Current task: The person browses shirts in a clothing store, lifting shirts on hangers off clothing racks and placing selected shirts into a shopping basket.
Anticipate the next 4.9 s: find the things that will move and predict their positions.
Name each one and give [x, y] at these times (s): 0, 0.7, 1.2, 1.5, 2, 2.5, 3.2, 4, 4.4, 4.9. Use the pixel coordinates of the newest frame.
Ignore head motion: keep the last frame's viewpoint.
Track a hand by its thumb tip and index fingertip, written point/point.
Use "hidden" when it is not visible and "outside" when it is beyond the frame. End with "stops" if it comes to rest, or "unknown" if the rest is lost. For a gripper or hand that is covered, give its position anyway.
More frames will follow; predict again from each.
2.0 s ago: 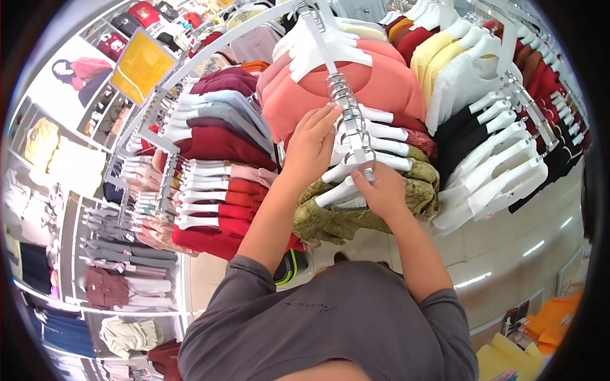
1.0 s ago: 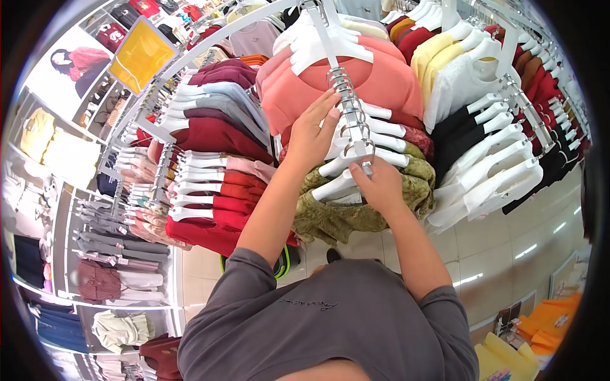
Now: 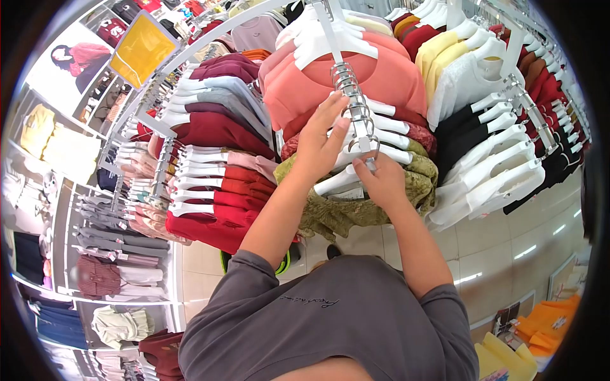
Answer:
left hand: [346, 119]/[347, 100] [335, 95]/[340, 84] [335, 86]/[338, 77] [335, 85]/[338, 76] [333, 78]/[336, 72] [338, 83]/[342, 74] [344, 88]/[346, 76] [354, 104]/[357, 91] [357, 117]/[361, 98] [359, 119]/[363, 101]

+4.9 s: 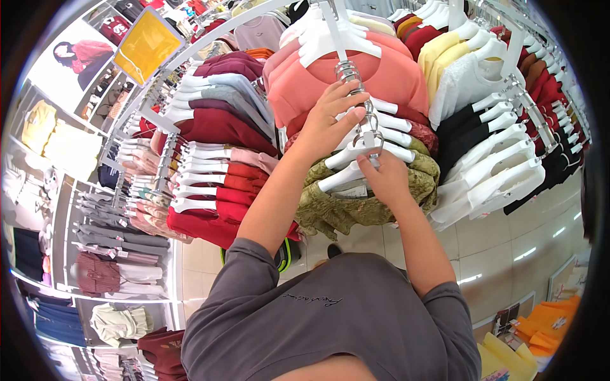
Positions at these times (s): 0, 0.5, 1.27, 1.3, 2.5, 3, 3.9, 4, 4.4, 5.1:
left hand: [364, 115]/[367, 98] [360, 132]/[363, 114] [359, 138]/[365, 119] [359, 138]/[365, 119] [346, 186]/[344, 166] [345, 188]/[344, 171] [342, 192]/[338, 172] [340, 193]/[335, 173] [340, 193]/[334, 172] [335, 200]/[323, 178]

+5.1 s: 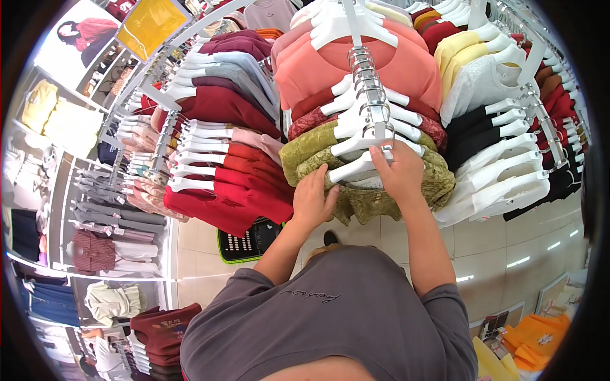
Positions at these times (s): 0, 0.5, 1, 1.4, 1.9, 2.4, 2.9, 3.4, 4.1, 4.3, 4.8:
left hand: [337, 189]/[326, 165] [337, 188]/[327, 168] [336, 189]/[327, 169] [337, 187]/[329, 167] [337, 186]/[329, 166] [336, 186]/[327, 165] [327, 187]/[320, 161] [285, 228]/[279, 207] [264, 305]/[263, 302] [253, 313]/[253, 311] [276, 333]/[281, 334]
right hand: [375, 151]/[385, 148] [375, 152]/[383, 146] [376, 151]/[384, 147] [375, 151]/[383, 147] [375, 150]/[383, 147] [375, 150]/[383, 147] [370, 151]/[378, 149] [383, 150]/[391, 144] [196, 217]/[202, 214] [118, 308]/[123, 309] [96, 303]/[105, 327]

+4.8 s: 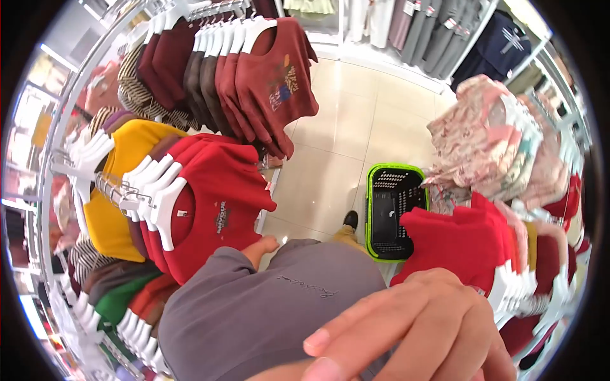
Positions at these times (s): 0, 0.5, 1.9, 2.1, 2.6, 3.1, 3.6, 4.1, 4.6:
maroon graphic shirt on white hanger: [281, 81] [281, 81] [275, 83] [274, 81] [279, 69] [286, 83] [290, 106] [278, 161] [271, 218]
left hand: [280, 247]/[277, 247] [308, 189]/[305, 186] [309, 231]/[310, 236] [294, 215]/[297, 220] [266, 156]/[265, 161] [280, 94]/[254, 91] [277, 126]/[258, 129] [266, 192]/[248, 196] [256, 252]/[246, 255]
right hand: outside [539, 130]/[515, 118] [267, 19]/[257, 28] [269, 14]/[258, 23] [279, 11]/[264, 21] [282, 39]/[268, 56] [275, 63]/[262, 83] [253, 131]/[246, 155] [251, 204]/[262, 209]

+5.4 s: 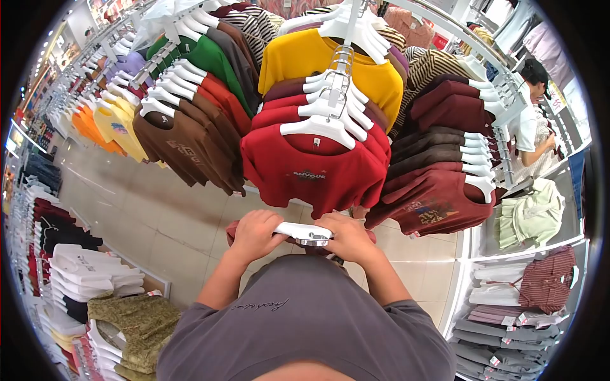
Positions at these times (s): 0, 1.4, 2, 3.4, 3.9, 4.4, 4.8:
maroon graphic shirt on white hanger: [301, 235] [306, 240] [304, 242] [291, 232] [274, 231] [281, 237] [281, 243]
left hand: [288, 234]/[281, 224] [279, 240]/[268, 224] [278, 243]/[268, 228] [259, 234]/[254, 230] [248, 234]/[243, 230] [252, 237]/[247, 233] [253, 241]/[249, 239]
right hand: [323, 240]/[319, 228] [328, 245]/[329, 235] [331, 249]/[331, 239] [343, 278]/[344, 281] unknown

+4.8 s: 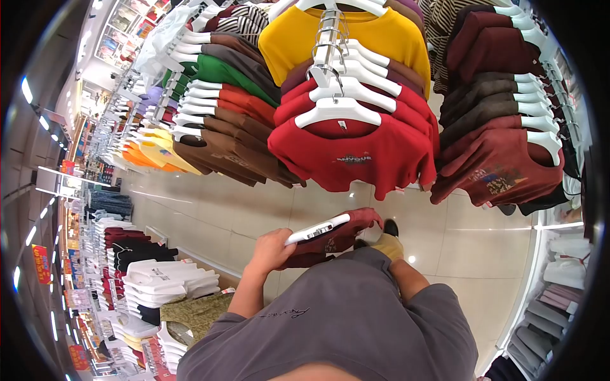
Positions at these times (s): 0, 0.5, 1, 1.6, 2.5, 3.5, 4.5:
maroon graphic shirt on white hanger: [324, 240] [319, 245] [316, 250] [323, 251] [350, 214] [413, 189] [380, 189]
red graphic shirt on white hanger: [351, 156] [351, 156] [351, 156] [351, 156] [351, 156] [363, 154] [268, 235]
left hand: [294, 242]/[291, 239] [292, 250]/[288, 248] [297, 254]/[295, 251] [307, 252]/[303, 248] [345, 214]/[343, 202] [354, 115]/[362, 103] [217, 244]/[217, 231]

